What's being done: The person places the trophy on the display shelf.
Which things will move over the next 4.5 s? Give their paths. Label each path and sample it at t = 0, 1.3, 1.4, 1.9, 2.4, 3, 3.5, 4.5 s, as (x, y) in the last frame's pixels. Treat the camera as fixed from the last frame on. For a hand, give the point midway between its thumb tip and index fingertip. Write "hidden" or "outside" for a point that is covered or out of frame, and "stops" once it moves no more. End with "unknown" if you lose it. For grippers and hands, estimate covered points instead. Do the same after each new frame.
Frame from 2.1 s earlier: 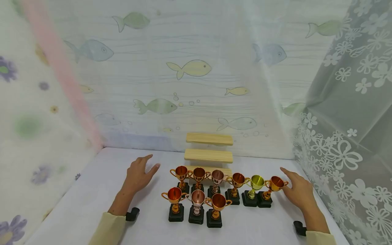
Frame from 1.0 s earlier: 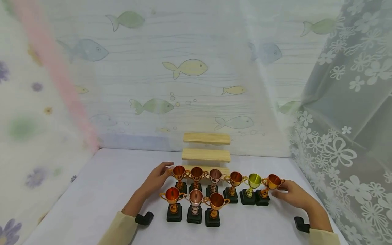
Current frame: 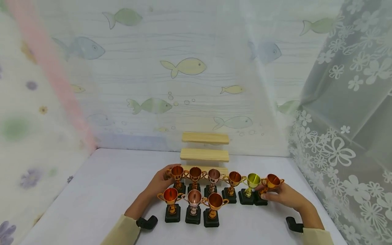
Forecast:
orange-gold trophy with black base: (267, 189) (280, 177) (281, 175) (287, 164) (280, 155) (268, 134) (247, 122) (203, 121)
right hand: (259, 192) (274, 175) (276, 173) (282, 163) (274, 155) (264, 135) (241, 122) (200, 123)

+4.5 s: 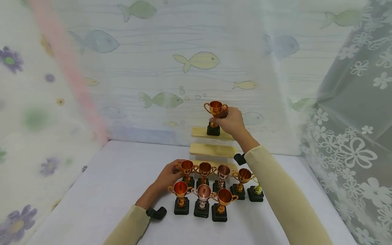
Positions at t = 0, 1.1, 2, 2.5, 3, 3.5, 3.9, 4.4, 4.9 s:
orange-gold trophy with black base: (214, 117) (202, 118) stops
right hand: (211, 119) (200, 119) (199, 120) (204, 118) (215, 121) (229, 133) (236, 145) (246, 152) (257, 163)

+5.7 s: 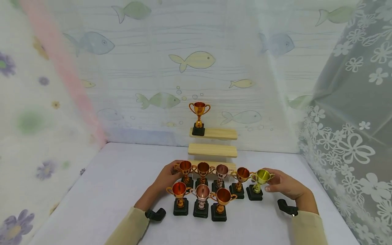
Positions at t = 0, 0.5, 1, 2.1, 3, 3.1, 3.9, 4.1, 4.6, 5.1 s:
yellow-gold trophy with black base: (259, 184) (259, 184) (262, 182) (274, 165) (262, 146) (259, 143) (241, 125) (237, 121) (228, 120) (220, 120)
right hand: (259, 181) (256, 183) (258, 180) (271, 164) (259, 146) (256, 143) (239, 125) (235, 121) (227, 119) (219, 120)

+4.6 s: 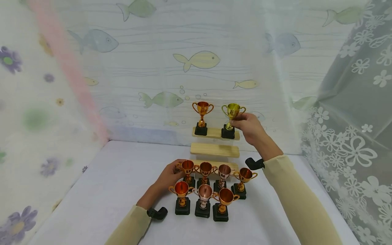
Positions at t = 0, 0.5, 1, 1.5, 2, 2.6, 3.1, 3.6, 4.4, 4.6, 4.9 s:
yellow-gold trophy with black base: (231, 120) (224, 120) (221, 120) stops
right hand: (230, 119) (222, 120) (219, 119) (218, 119) (227, 123) (236, 138) (245, 152) (243, 168) (238, 180) (239, 182) (240, 184)

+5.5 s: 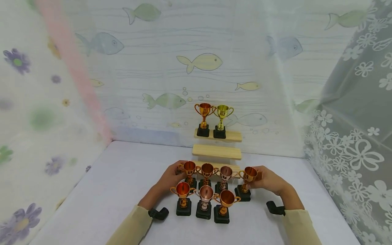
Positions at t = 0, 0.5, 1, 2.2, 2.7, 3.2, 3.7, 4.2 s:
orange-gold trophy with black base: (246, 183) (249, 177) (253, 165) (248, 139) (244, 127) (240, 125) stops
right hand: (244, 182) (246, 176) (250, 166) (246, 138) (241, 128) (236, 125) (235, 124) (237, 122)

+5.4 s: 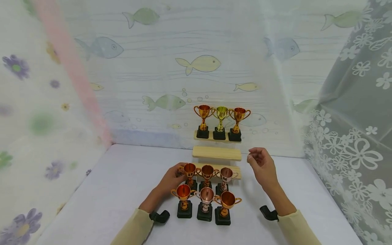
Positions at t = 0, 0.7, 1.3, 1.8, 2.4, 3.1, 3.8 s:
orange-gold trophy with black base: (225, 208) (225, 208) (225, 208) (225, 208) (225, 208) (227, 205) (233, 197)
right hand: (247, 154) (240, 187) (229, 205) (226, 207) (222, 208) (225, 207) (231, 198)

